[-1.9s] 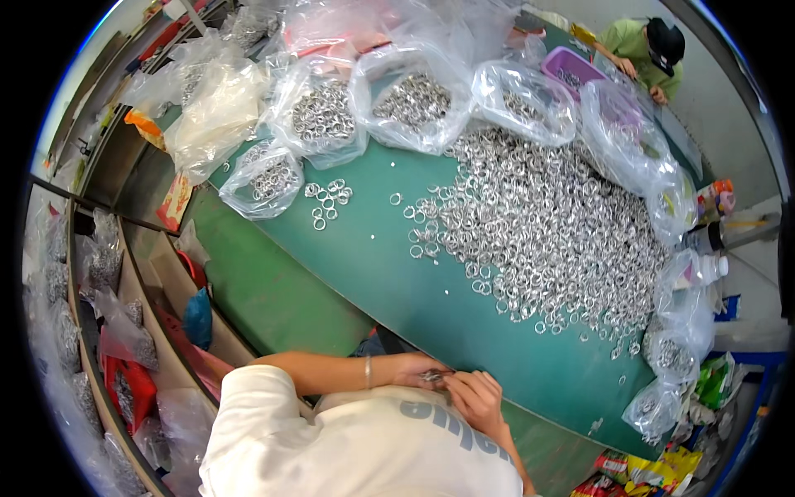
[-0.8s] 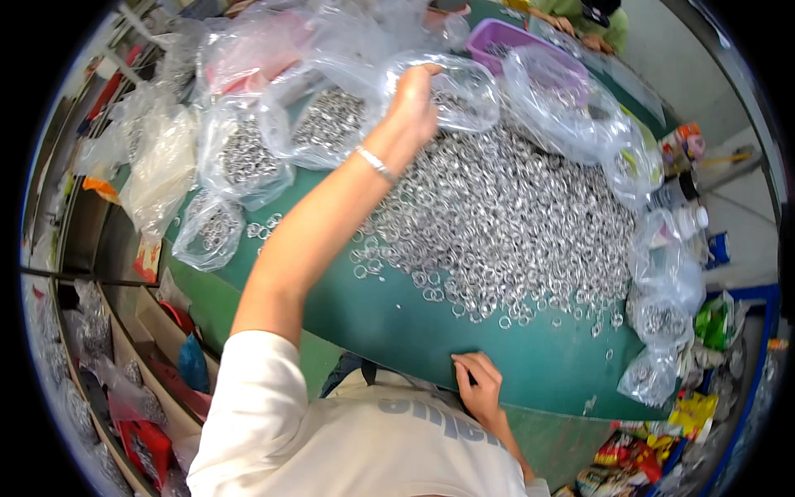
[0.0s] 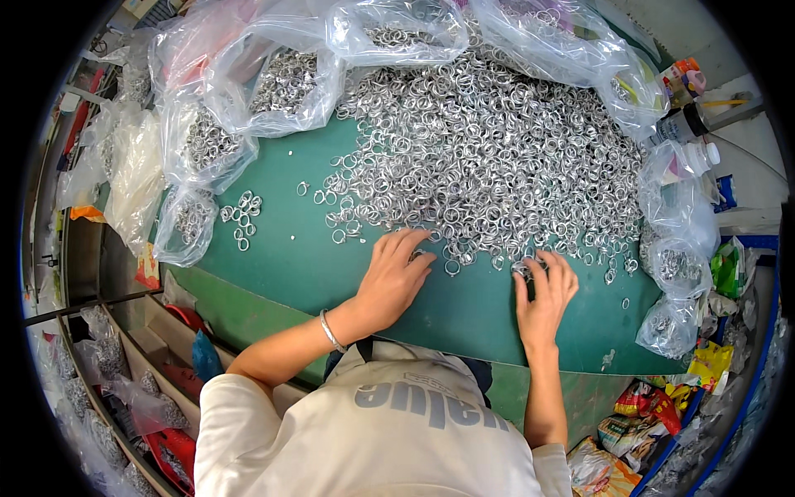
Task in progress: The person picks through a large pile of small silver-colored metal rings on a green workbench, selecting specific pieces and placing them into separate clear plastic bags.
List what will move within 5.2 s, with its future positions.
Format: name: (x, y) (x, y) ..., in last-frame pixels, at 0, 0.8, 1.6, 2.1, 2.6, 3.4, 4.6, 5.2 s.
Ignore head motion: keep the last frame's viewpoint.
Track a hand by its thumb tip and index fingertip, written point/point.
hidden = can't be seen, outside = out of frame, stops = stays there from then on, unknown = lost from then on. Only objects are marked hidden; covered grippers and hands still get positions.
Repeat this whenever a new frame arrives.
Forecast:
silver ring: (519, 266) (486, 308) (493, 321) stops
silver ring: hidden hidden (545, 293) (521, 316) (521, 316) (521, 316) hidden hidden
silver ring: hidden hidden hidden (539, 263) (533, 308) (533, 308) hidden hidden
tangled silver rings: hidden hidden hidden (481, 242) (482, 244) (480, 221) (508, 268) (511, 285)
left hand: (426, 276)/(434, 257) (467, 300)/(481, 281) (483, 268)/(494, 250) (480, 262)/(487, 254) (476, 255)/(490, 234) (474, 216)/(479, 214) (498, 261)/(505, 260) (498, 287)/(504, 273)
right hand: (518, 276)/(528, 260) (484, 317)/(490, 311) (548, 299)/(551, 296) (540, 265)/(545, 260) (547, 307)/(553, 299) (543, 292)/(551, 281) (517, 277)/(507, 270) (516, 278)/(516, 285)

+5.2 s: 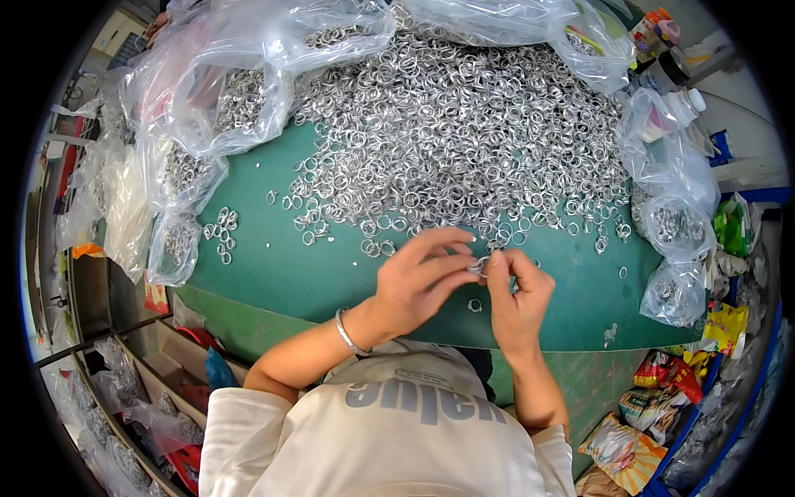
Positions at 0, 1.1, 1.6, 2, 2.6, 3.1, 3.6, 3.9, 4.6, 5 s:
tangled silver rings: (479, 266) (477, 292) (477, 293) (477, 308) (470, 308) (467, 292) (473, 299) (470, 291) (464, 282) (463, 281)
left hand: (465, 270)/(469, 254) (460, 295)/(470, 280) (461, 302)/(471, 289) (459, 307)/(468, 297) (456, 300)/(470, 292) (447, 287)/(464, 272) (452, 302)/(469, 280) (452, 294)/(469, 281) (455, 290)/(458, 264) (453, 296)/(452, 267)
right hand: (485, 258)/(487, 266) (482, 294)/(483, 291) (485, 294)/(486, 291) (486, 320)/(474, 289) (471, 316)/(478, 294) (475, 306)/(470, 292) (484, 293)/(482, 280) (484, 293)/(484, 279) (486, 293)/(481, 280) (473, 294)/(473, 288)

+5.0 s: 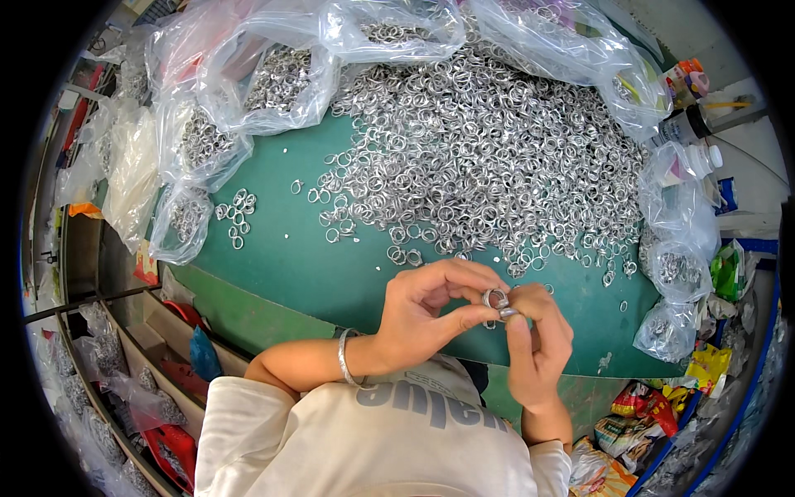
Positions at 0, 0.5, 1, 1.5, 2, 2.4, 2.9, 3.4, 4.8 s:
tangled silver rings: (498, 302) (484, 336) hidden hidden hidden hidden hidden hidden hidden
left hand: (488, 315)/(491, 288) (479, 289)/(486, 281) (454, 280)/(465, 268) (479, 281)/(494, 272) (506, 278)/(519, 263) (489, 245)/(504, 236) (504, 283)/(530, 268) (497, 308)/(520, 297) (464, 235)/(476, 204)
right hand: (505, 315)/(506, 309) (495, 340)/(494, 329) (535, 258)/(530, 261) (560, 278)/(565, 267) (566, 273)/(574, 264) (576, 268)/(582, 269) (572, 288)/(579, 282) (549, 297)/(560, 282) (486, 239)/(495, 207)

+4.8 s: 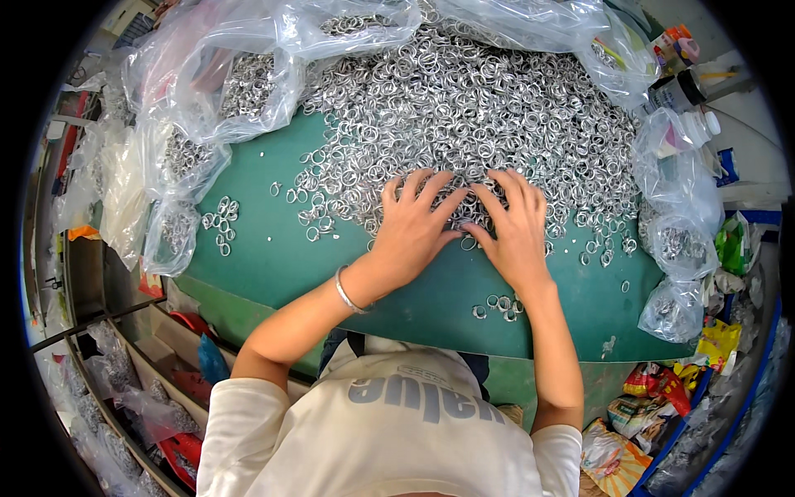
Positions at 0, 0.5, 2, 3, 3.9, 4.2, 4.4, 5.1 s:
small cluster of silver rings: (503, 304) (503, 304) (503, 304) (509, 304) (501, 302) (509, 307) (511, 307) (487, 303)
left hand: (447, 222)/(457, 189) (422, 178)/(427, 157) (463, 238)/(472, 230) (491, 305)/(501, 287) (478, 314)/(491, 298) (488, 306)/(496, 294) (510, 308)/(513, 294) (471, 320)/(481, 313)
right hand: (471, 225)/(478, 191) (536, 212)/(538, 196) (527, 268)/(533, 262) (532, 300)/(531, 286) (499, 323)/(507, 295) (524, 313)/(536, 291) (517, 310)/(526, 292) (557, 259)/(555, 242)

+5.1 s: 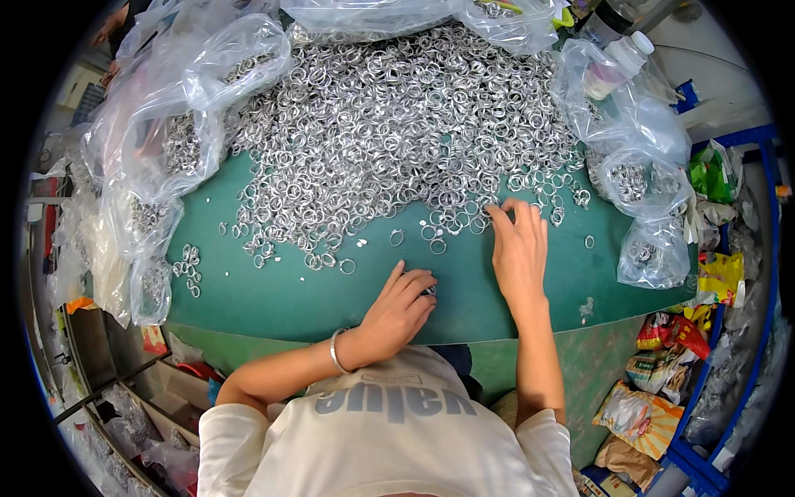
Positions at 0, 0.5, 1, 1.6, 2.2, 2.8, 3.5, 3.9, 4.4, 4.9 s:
interlocked silver rings: hidden hidden hidden hidden hidden (509, 230) (491, 242) (486, 252) (484, 256) (493, 257)
small cluster of silver rings: (427, 292) (411, 295) stops
left hand: (427, 313)/(434, 303) (467, 242)/(471, 231) (424, 229)/(427, 219) (481, 300)/(501, 274) (438, 231)/(442, 219) (452, 241)/(457, 217) (474, 246)/(481, 242) (467, 250)/(473, 248) (463, 250)/(473, 244) (478, 270)/(495, 238)
right hand: (501, 231)/(493, 214) (504, 225)/(502, 216) (501, 244)/(502, 239) (537, 270)/(539, 261) (473, 242)/(473, 224) (517, 233)/(514, 219) (507, 248)/(497, 232) (491, 254)/(492, 244) (488, 259)/(486, 252) (498, 258)/(493, 256)

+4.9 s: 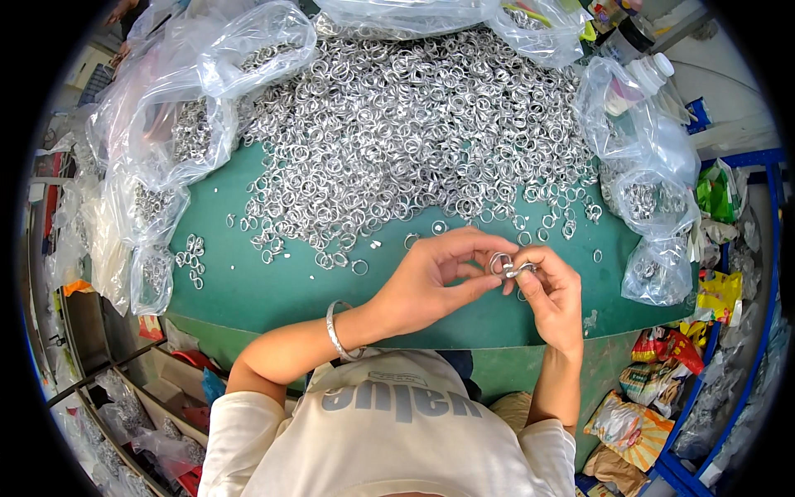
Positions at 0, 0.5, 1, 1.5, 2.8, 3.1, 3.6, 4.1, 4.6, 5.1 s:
interlocked silver rings: (511, 267) (514, 277) (516, 282) (493, 306) (494, 278) (483, 283) (465, 278) (448, 289) (431, 276) (438, 271)
silver ring: hidden hidden hidden hidden hidden hidden hidden (407, 244) (401, 221) (311, 269)
left hand: (496, 280)/(514, 249) (499, 269)/(509, 258) (499, 271)/(499, 270) (475, 240)/(476, 252) (469, 292)/(478, 279) (456, 304)/(456, 301) (445, 297)/(441, 290) (396, 263)/(393, 262) (396, 227)/(407, 225) (292, 235)/(318, 221)
right hand: (515, 269)/(510, 266) (514, 273)/(510, 271) (509, 281)/(510, 280) (499, 295)/(503, 290) (491, 285)/(494, 264) (478, 295)/(481, 273) (469, 279)/(466, 266) (446, 287)/(436, 276) (433, 268)/(422, 264) (442, 264)/(435, 255)

